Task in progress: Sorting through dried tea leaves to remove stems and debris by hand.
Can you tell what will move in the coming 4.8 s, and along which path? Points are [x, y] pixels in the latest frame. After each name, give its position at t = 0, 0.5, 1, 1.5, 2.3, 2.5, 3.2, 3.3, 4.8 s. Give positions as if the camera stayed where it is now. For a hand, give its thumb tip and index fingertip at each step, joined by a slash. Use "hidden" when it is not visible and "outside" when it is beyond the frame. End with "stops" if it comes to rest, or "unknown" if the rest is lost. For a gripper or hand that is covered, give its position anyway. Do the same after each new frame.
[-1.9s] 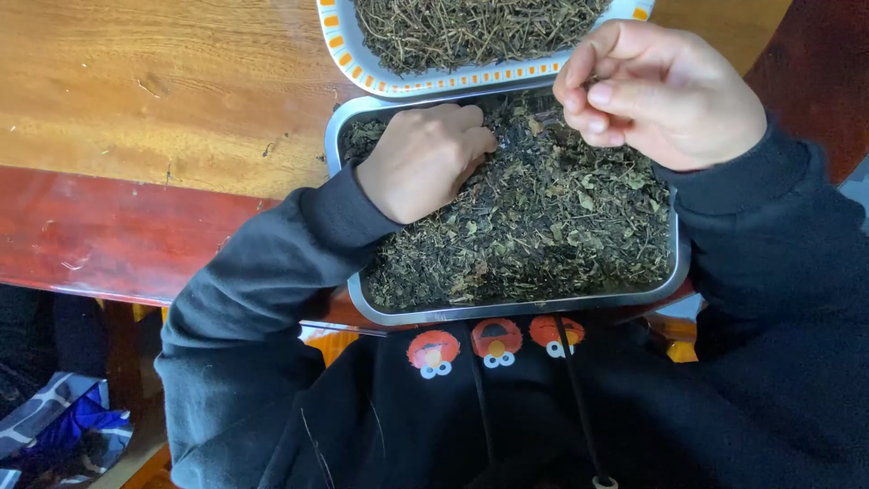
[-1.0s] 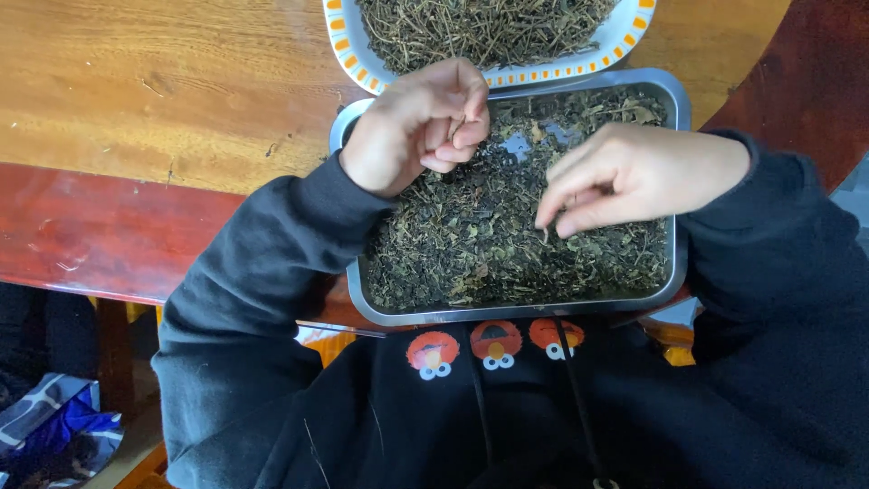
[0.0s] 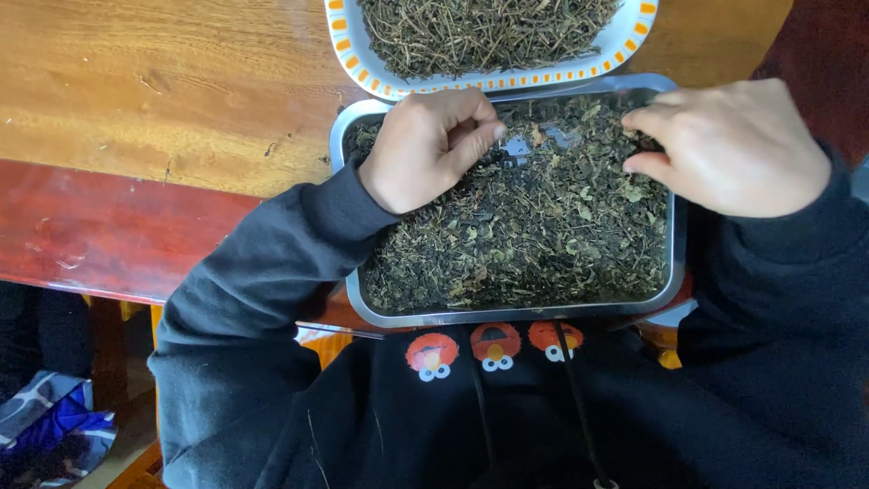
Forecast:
left hand: [499, 130]/[485, 140] [501, 137]/[499, 132] [490, 149]/[471, 147] [470, 132]/[490, 133] [492, 178]/[500, 205] [478, 130]/[477, 153] [490, 150]/[490, 157] [492, 154]/[496, 162] [517, 198]/[526, 198]
right hand: [629, 162]/[630, 121] [588, 222]/[552, 204] [555, 188]/[548, 184] [576, 161]/[584, 156] [556, 213]/[554, 196] [552, 208]/[564, 207] [576, 167]/[566, 171] [573, 178]/[556, 184] [586, 209]/[590, 211]

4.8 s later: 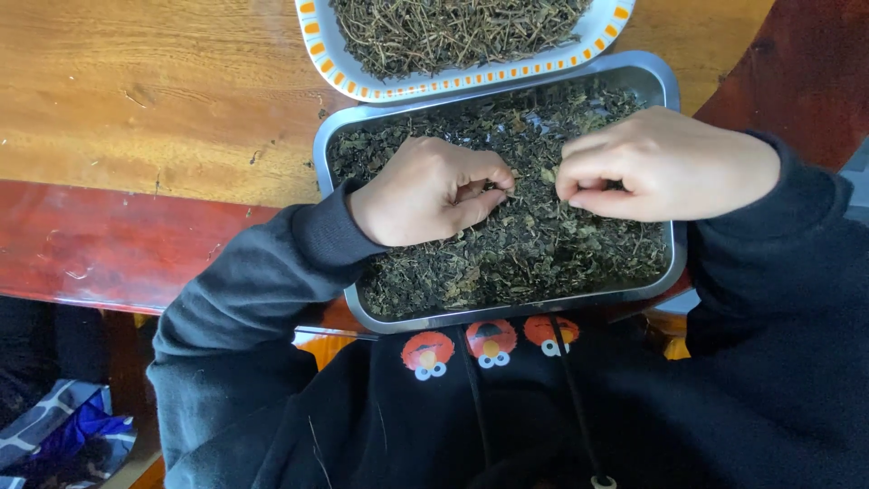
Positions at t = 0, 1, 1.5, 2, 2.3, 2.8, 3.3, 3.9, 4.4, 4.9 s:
left hand: [500, 195]/[509, 196] [461, 124]/[469, 169] [471, 159]/[471, 195] [435, 42]/[470, 45] [441, 110]/[437, 71] [376, 224]/[373, 141] [430, 205]/[458, 128] [413, 212]/[435, 188] [466, 203]/[459, 194] [467, 188]/[464, 188]
right hand: [573, 203]/[577, 205] [600, 104]/[589, 108] unknown

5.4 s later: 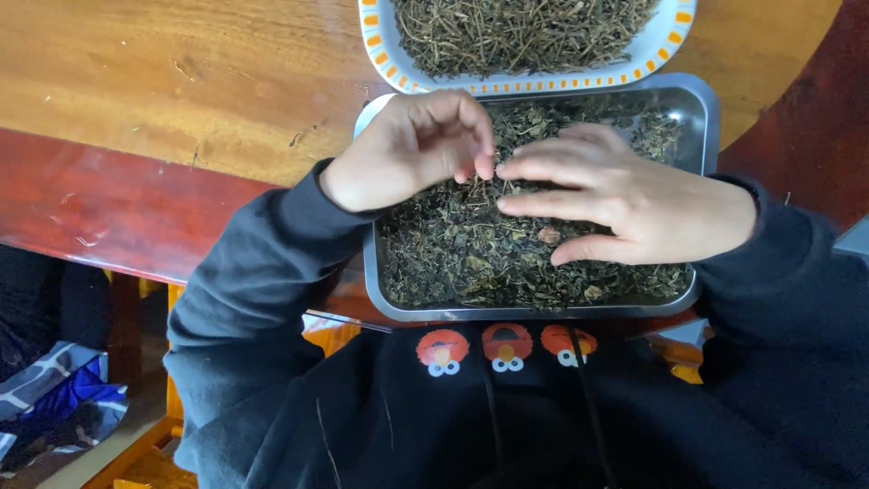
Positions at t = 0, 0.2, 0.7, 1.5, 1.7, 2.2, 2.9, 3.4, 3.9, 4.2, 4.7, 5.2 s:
small bunch of tea stems: hidden hidden hidden hidden [437, 135] [442, 143] [447, 153] [446, 151] [452, 156] [455, 161] stops
small bunch of tea stems: hidden hidden hidden hidden hidden hidden hidden hidden hidden [550, 142] [590, 118] [616, 118]
left hand: [478, 157]/[486, 149] [465, 154]/[471, 155] [470, 191]/[470, 197] [474, 176]/[483, 173] [439, 145]/[458, 150] [467, 172]/[468, 168] [495, 181]/[487, 176] [494, 171]/[472, 177] [475, 118]/[470, 155] [490, 169]/[495, 167] [484, 175]/[489, 178] [500, 168]/[501, 172]
right hand: [558, 260]/[510, 206] [573, 243]/[540, 205] [545, 236]/[509, 203] [523, 208]/[536, 211] [566, 189]/[561, 188] [575, 152]/[557, 144] [538, 208]/[538, 204] [543, 195]/[526, 184] [512, 199]/[520, 199] [550, 160]/[538, 168] [599, 118]/[614, 138] [604, 104]/[629, 121]

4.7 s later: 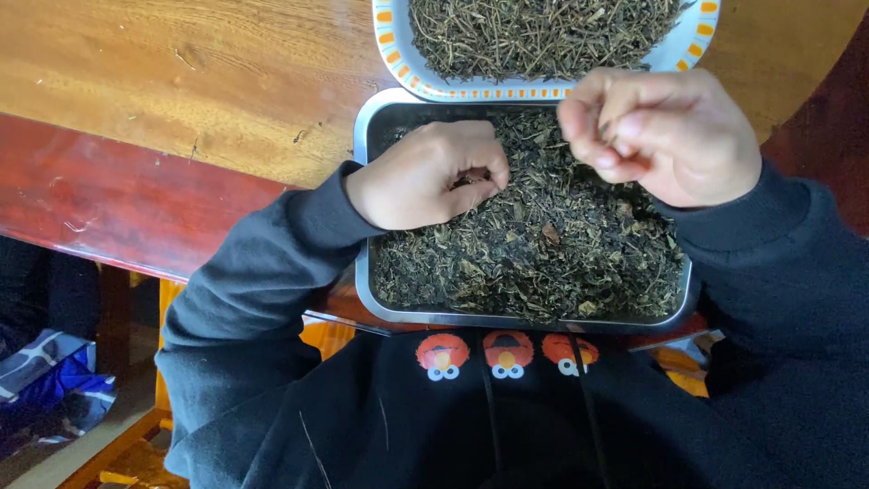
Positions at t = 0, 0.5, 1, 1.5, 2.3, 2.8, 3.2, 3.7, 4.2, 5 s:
small bunch of tea stems: [470, 177] [469, 171] [467, 166] [466, 159] [473, 162] [477, 164] hidden hidden hidden [482, 163]
small bunch of tea stems: [607, 133] [634, 135] hidden hidden [643, 116] hidden hidden hidden hidden hidden
left hand: [493, 183]/[499, 188] [510, 178]/[512, 183] [507, 195]/[508, 202] [472, 148]/[481, 157] [492, 157]/[494, 167] [516, 169]/[531, 168] [478, 154]/[497, 160] [493, 156]/[474, 171] [504, 163]/[498, 181] [524, 177]/[529, 179]
right hand: [616, 133]/[631, 155] [623, 120]/[647, 138] [596, 118]/[585, 124] [538, 144]/[542, 149] [647, 113]/[632, 101] [571, 149]/[578, 148] [569, 140]/[564, 139] [592, 160]/[589, 166] [544, 168]/[551, 156] [571, 180]/[578, 178]

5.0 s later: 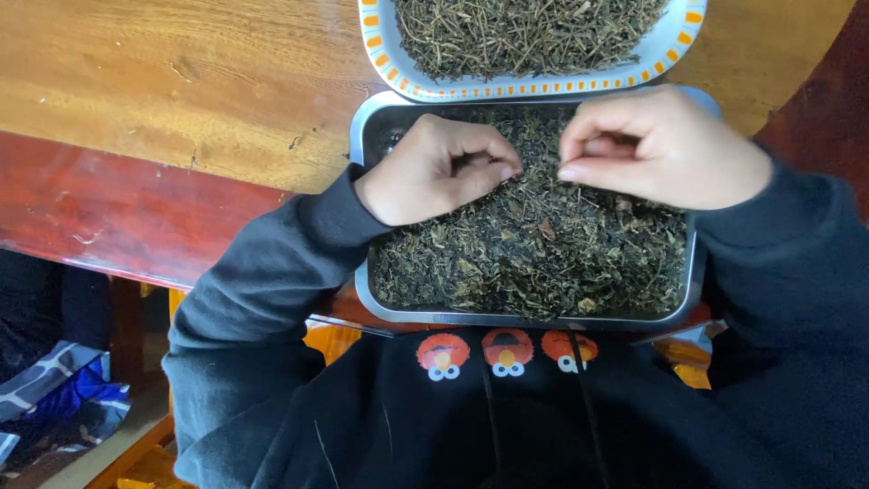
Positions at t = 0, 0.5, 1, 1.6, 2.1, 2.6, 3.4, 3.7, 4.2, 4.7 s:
small bunch of tea stems: hidden [596, 158] [640, 117] [610, 139] [590, 153] [583, 158] [572, 167] hidden hidden hidden
left hand: [514, 174]/[519, 176] [531, 189]/[494, 189] [503, 185]/[502, 193] [523, 195]/[523, 200] [494, 183]/[484, 201] [486, 176]/[488, 194] [487, 170]/[482, 168] [508, 196]/[502, 197] [516, 213]/[509, 212] [491, 138]/[503, 156]
right hand: [563, 176]/[568, 173] [598, 167]/[586, 150] [636, 107]/[613, 123] [596, 197]/[607, 198] [572, 184]/[559, 163] [599, 164]/[585, 137] [550, 171]/[551, 170] [592, 132]/[588, 128] [632, 133]/[614, 136] [592, 192]/[600, 190]

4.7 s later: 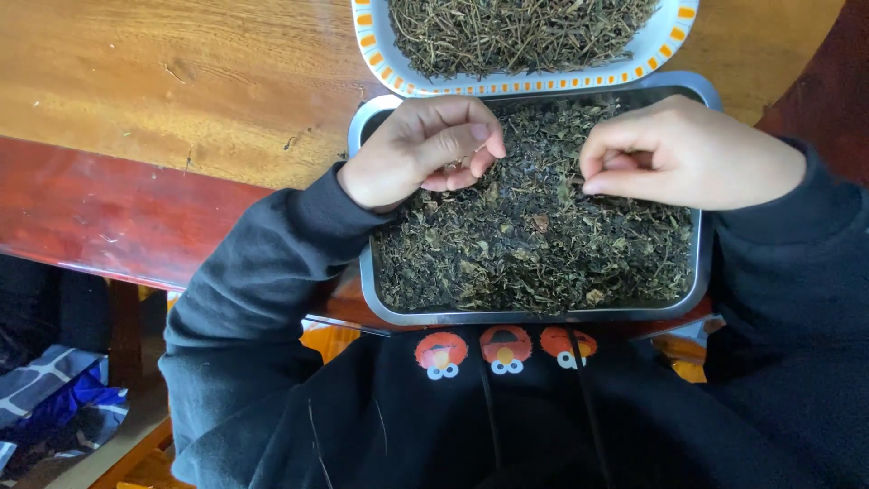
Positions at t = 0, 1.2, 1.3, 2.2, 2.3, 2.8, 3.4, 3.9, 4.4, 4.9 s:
small bunch of tea stems: [455, 164] hidden hidden [432, 162] hidden hidden hidden hidden hidden hidden
left hand: [486, 136]/[499, 154] [483, 149]/[484, 162] [499, 166]/[496, 175] [444, 147]/[452, 164] [473, 160]/[464, 178] [468, 163]/[474, 166] [470, 183]/[478, 179] [465, 162]/[471, 156] [459, 172]/[465, 166] [415, 158]/[417, 158]
right hand: [588, 189]/[596, 187] [632, 101]/[612, 120] [622, 113]/[605, 132] [539, 188]/[527, 179] [518, 190]/[513, 181] [520, 158]/[520, 162] [520, 181]/[516, 189] [528, 182]/[517, 179] [545, 141]/[538, 140] [589, 126]/[578, 104]

